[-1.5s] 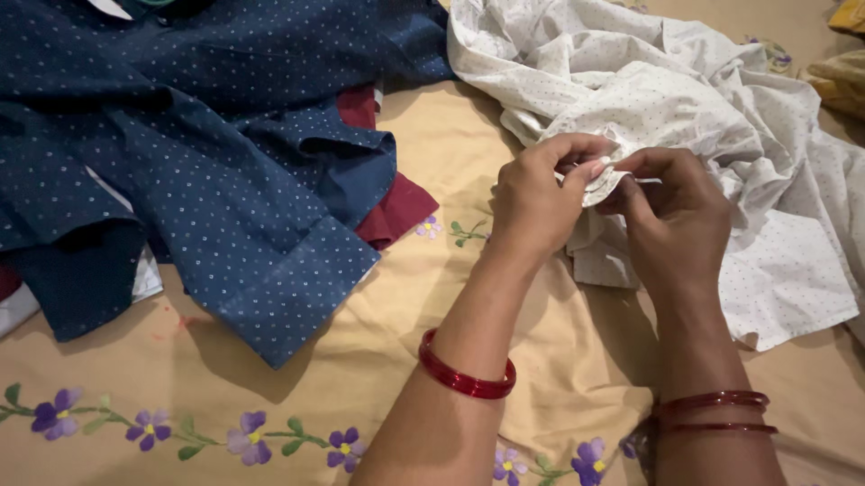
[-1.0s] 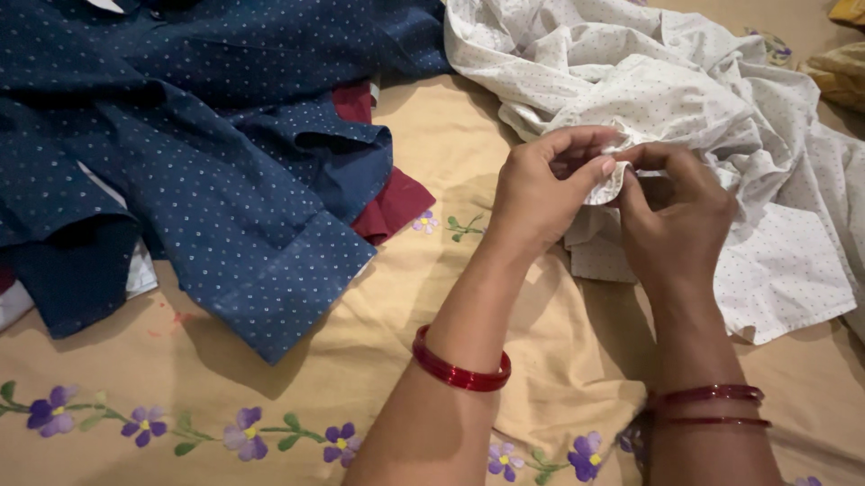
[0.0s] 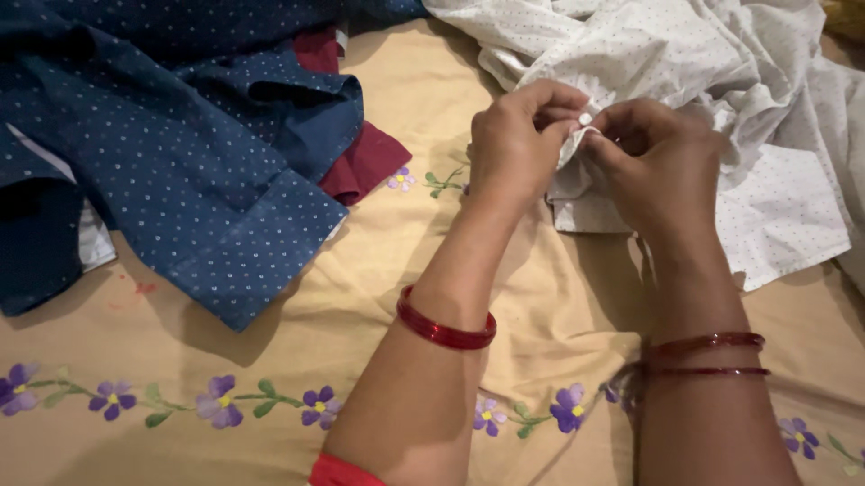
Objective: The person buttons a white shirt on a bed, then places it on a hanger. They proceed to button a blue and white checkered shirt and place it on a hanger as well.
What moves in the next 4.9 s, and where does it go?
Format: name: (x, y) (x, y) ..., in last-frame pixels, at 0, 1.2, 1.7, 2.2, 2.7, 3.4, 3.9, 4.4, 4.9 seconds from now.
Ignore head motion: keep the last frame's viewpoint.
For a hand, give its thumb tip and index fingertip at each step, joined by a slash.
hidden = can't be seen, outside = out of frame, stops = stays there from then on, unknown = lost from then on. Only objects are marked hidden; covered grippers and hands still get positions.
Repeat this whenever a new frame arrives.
white dotted shirt: (689, 68) (679, 66) (683, 65) (684, 68) (675, 68) (667, 78) (673, 79) (693, 82) (697, 80)
left hand: (575, 121)/(580, 100) (571, 117)/(579, 95) (575, 115)/(583, 94) (571, 120)/(576, 98) (584, 114)/(588, 89) (581, 123)/(587, 117) (573, 131)/(583, 110) (587, 129)/(589, 97) (601, 127)/(593, 110)
right hand: (585, 133)/(597, 125) (594, 125)/(602, 128) (606, 124)/(595, 124) (588, 139)/(586, 138) (602, 123)/(594, 127) (581, 146)/(585, 141) (587, 142)/(597, 132) (594, 141)/(606, 131) (597, 133)/(611, 119)

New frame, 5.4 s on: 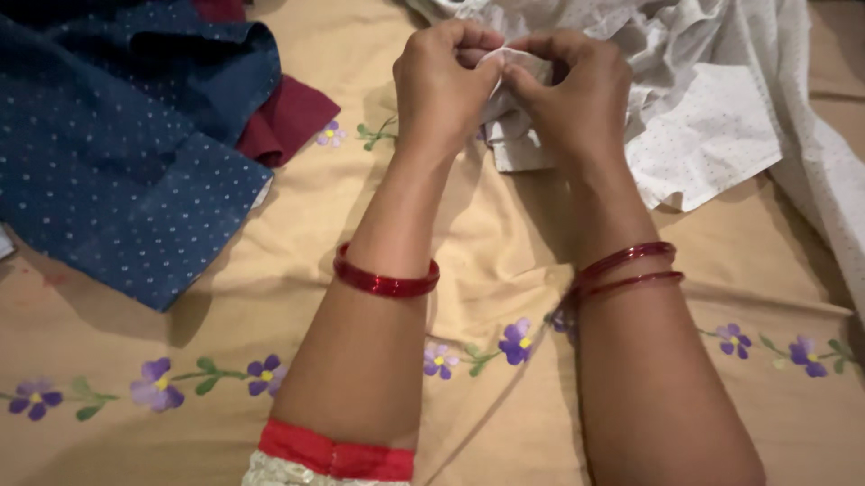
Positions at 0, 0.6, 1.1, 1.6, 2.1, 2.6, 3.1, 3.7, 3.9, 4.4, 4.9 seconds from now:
white dotted shirt: (649, 61) (646, 46) (646, 31) (643, 20) (640, 24) outside (616, 9) outside outside outside outside
left hand: (499, 58)/(493, 37) (498, 59)/(496, 40) (509, 59)/(504, 46) (503, 48)/(493, 42) (525, 62)/(504, 53) (488, 27)/(482, 7) (455, 13)/outside (559, 65)/outside outside outside (565, 82)/(541, 73)
right hand: (511, 68)/(521, 45) (517, 70)/(515, 63) (523, 65)/(527, 51) (517, 58)/(528, 49) (519, 63)/(517, 68) (581, 33)/(587, 15) (735, 118)/(726, 97) (604, 55)/(608, 32) (569, 6)/outside outside (679, 93)/(753, 46)

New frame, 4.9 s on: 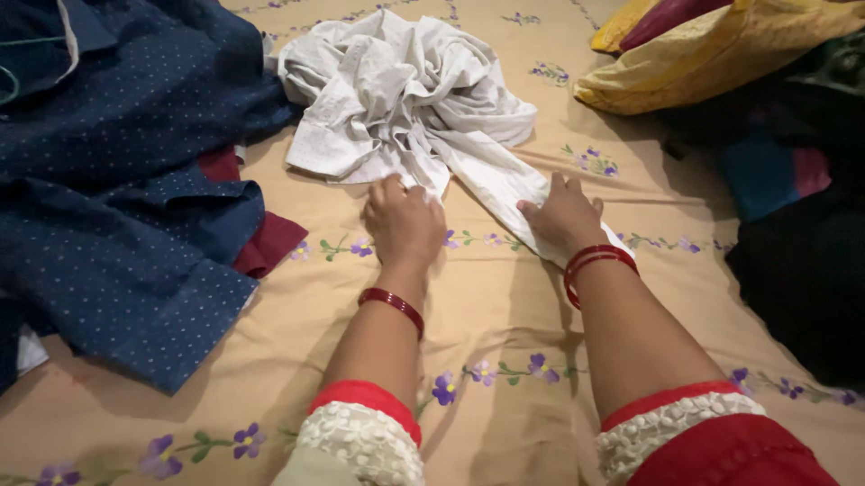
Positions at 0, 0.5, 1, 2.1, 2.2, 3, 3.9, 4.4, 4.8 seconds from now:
left hand: (434, 204)/(420, 198) (492, 211)/(493, 192) (450, 152)/(418, 159) (433, 183)/(420, 171) (440, 205)/(444, 204) (443, 171)/(429, 159) (436, 167)/(427, 158) (433, 163)/(427, 165) (441, 163)/(435, 165)
right hand: (518, 203)/(558, 170) (538, 223)/(543, 212) (466, 164)/(463, 179) (469, 169)/(490, 170) (456, 175)/(476, 171) (457, 170)/(458, 161) (449, 173)/(458, 164) stops

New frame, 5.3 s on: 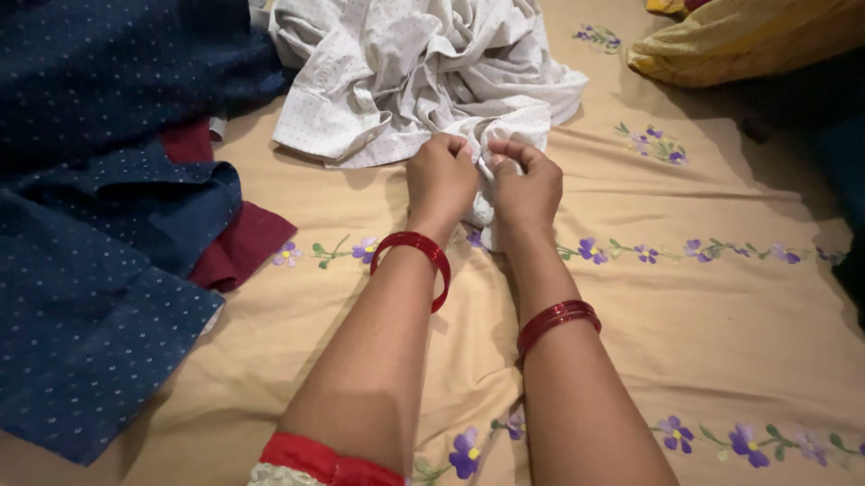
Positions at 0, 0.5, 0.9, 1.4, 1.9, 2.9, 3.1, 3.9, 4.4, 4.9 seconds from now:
left hand: (467, 148)/(464, 148) (465, 147)/(459, 149) (462, 136)/(456, 142) (461, 133)/(458, 140) (471, 140)/(467, 145) (479, 139)/(475, 137) (482, 141)/(477, 136) (485, 159)/(478, 154) (475, 142)/(471, 146) (477, 143)/(473, 147)

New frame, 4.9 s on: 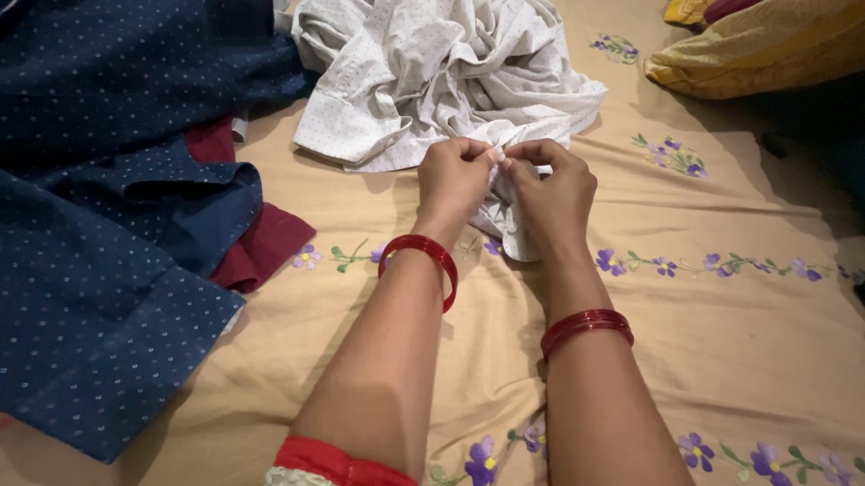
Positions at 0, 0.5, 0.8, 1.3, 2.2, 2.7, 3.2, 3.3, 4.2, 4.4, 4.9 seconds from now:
right hand: (507, 161)/(513, 153) (508, 163)/(516, 159) (505, 167)/(509, 157) (508, 172)/(507, 127) (503, 163)/(503, 151) (513, 161)/(519, 141) (503, 172)/(512, 165) (503, 175)/(513, 168) (501, 162)/(511, 154) (502, 169)/(510, 165) (500, 167)/(512, 165)

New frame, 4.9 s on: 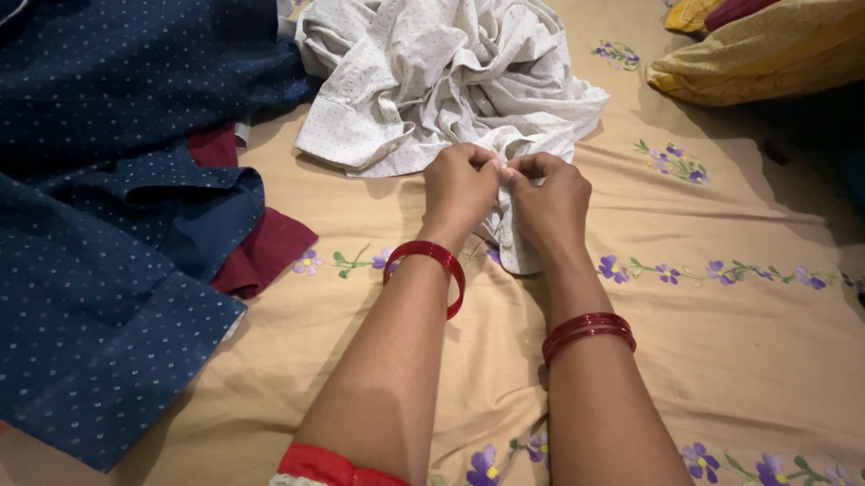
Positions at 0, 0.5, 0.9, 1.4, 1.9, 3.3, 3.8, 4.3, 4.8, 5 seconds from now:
right hand: (502, 170)/(514, 168) (511, 176)/(511, 121) (501, 169)/(512, 163) (502, 160)/(509, 158) (501, 168)/(521, 159) (513, 158)/(510, 162) (513, 166)/(514, 169) (514, 161)/(527, 153) (499, 166)/(505, 151) (501, 167)/(508, 161)

